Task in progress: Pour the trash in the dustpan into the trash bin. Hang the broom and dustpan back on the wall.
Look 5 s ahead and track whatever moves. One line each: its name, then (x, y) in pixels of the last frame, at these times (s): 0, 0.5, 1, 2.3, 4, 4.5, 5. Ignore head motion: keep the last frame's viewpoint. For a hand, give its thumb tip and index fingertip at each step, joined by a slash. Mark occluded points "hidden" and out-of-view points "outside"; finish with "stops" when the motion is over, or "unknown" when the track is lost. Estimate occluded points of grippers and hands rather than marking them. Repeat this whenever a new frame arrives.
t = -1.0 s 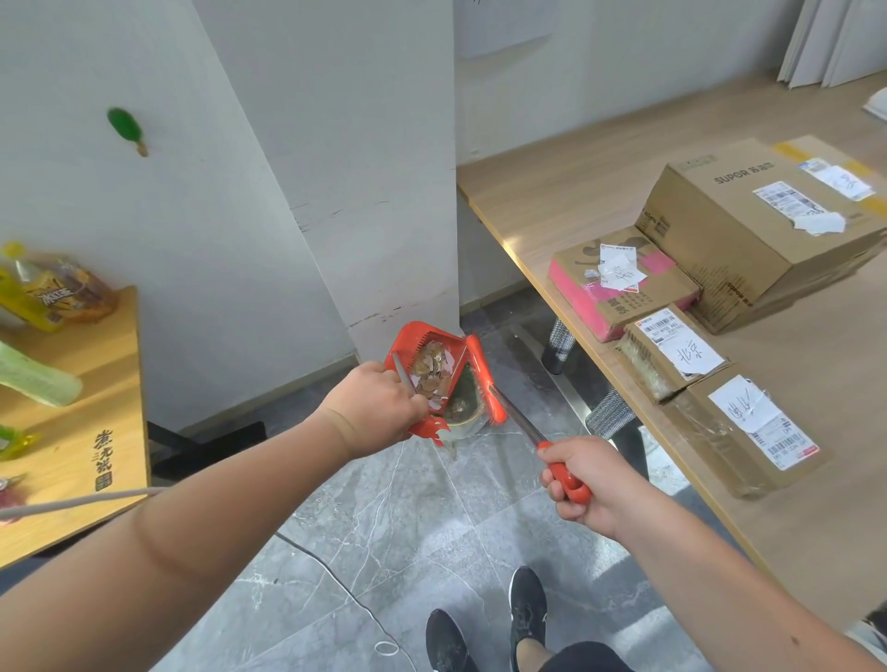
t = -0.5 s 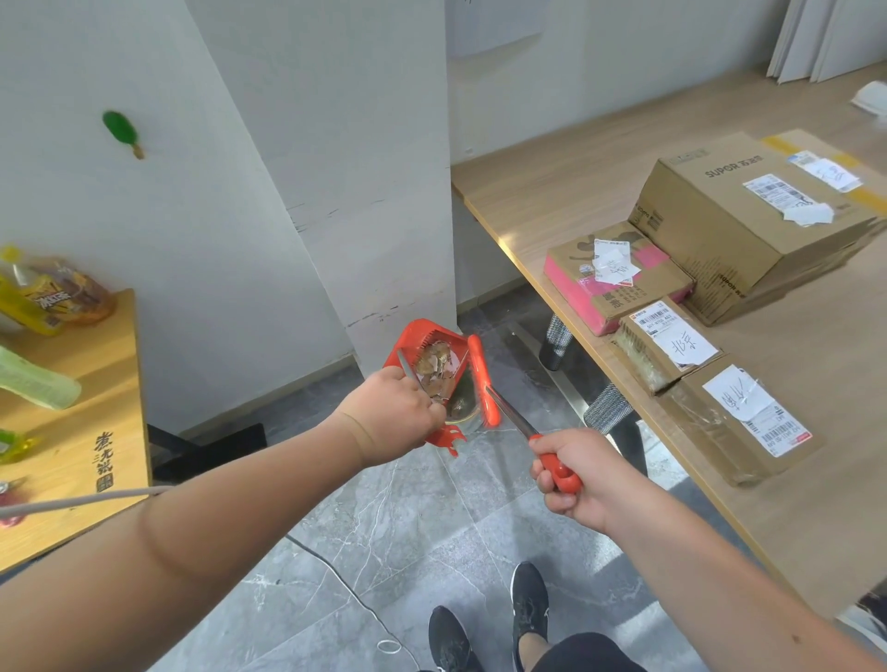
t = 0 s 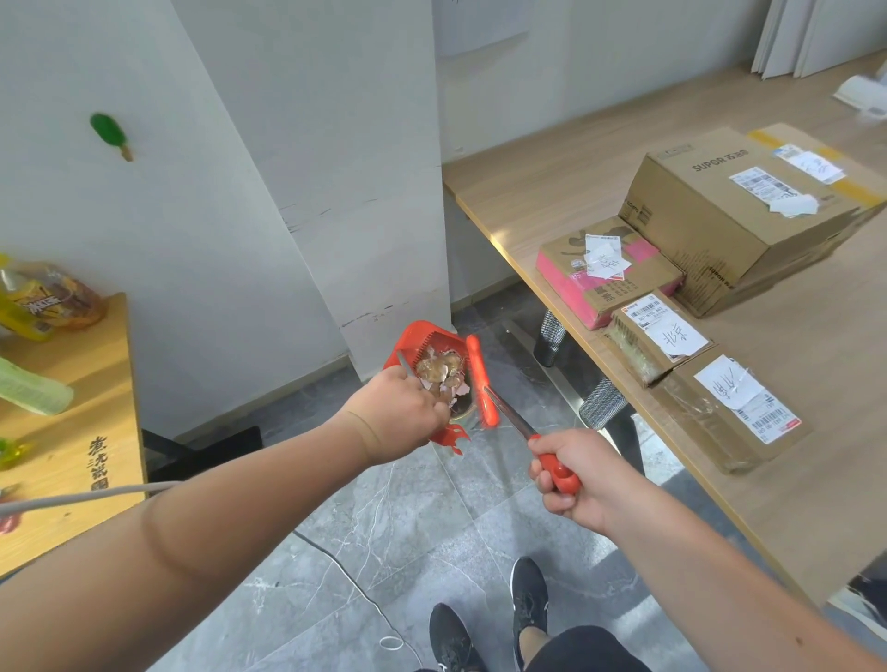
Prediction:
red dustpan with long metal handle: (413, 359) (416, 359) (411, 355) (407, 391) hidden hidden hidden
red broom with metal pole: (511, 414) (516, 421) (523, 423) (466, 331) hidden hidden hidden
pile of brown trash scraps: (442, 374) (461, 399) (459, 406) hidden hidden hidden hidden
left hand: (404, 431)/(406, 421) (397, 429)/(397, 422) (394, 423)/(391, 410) (407, 290)/(368, 290) unknown
right hand: (531, 455)/(536, 450) (535, 467)/(539, 462) (545, 473)/(546, 467) (463, 218)/(442, 280) unknown

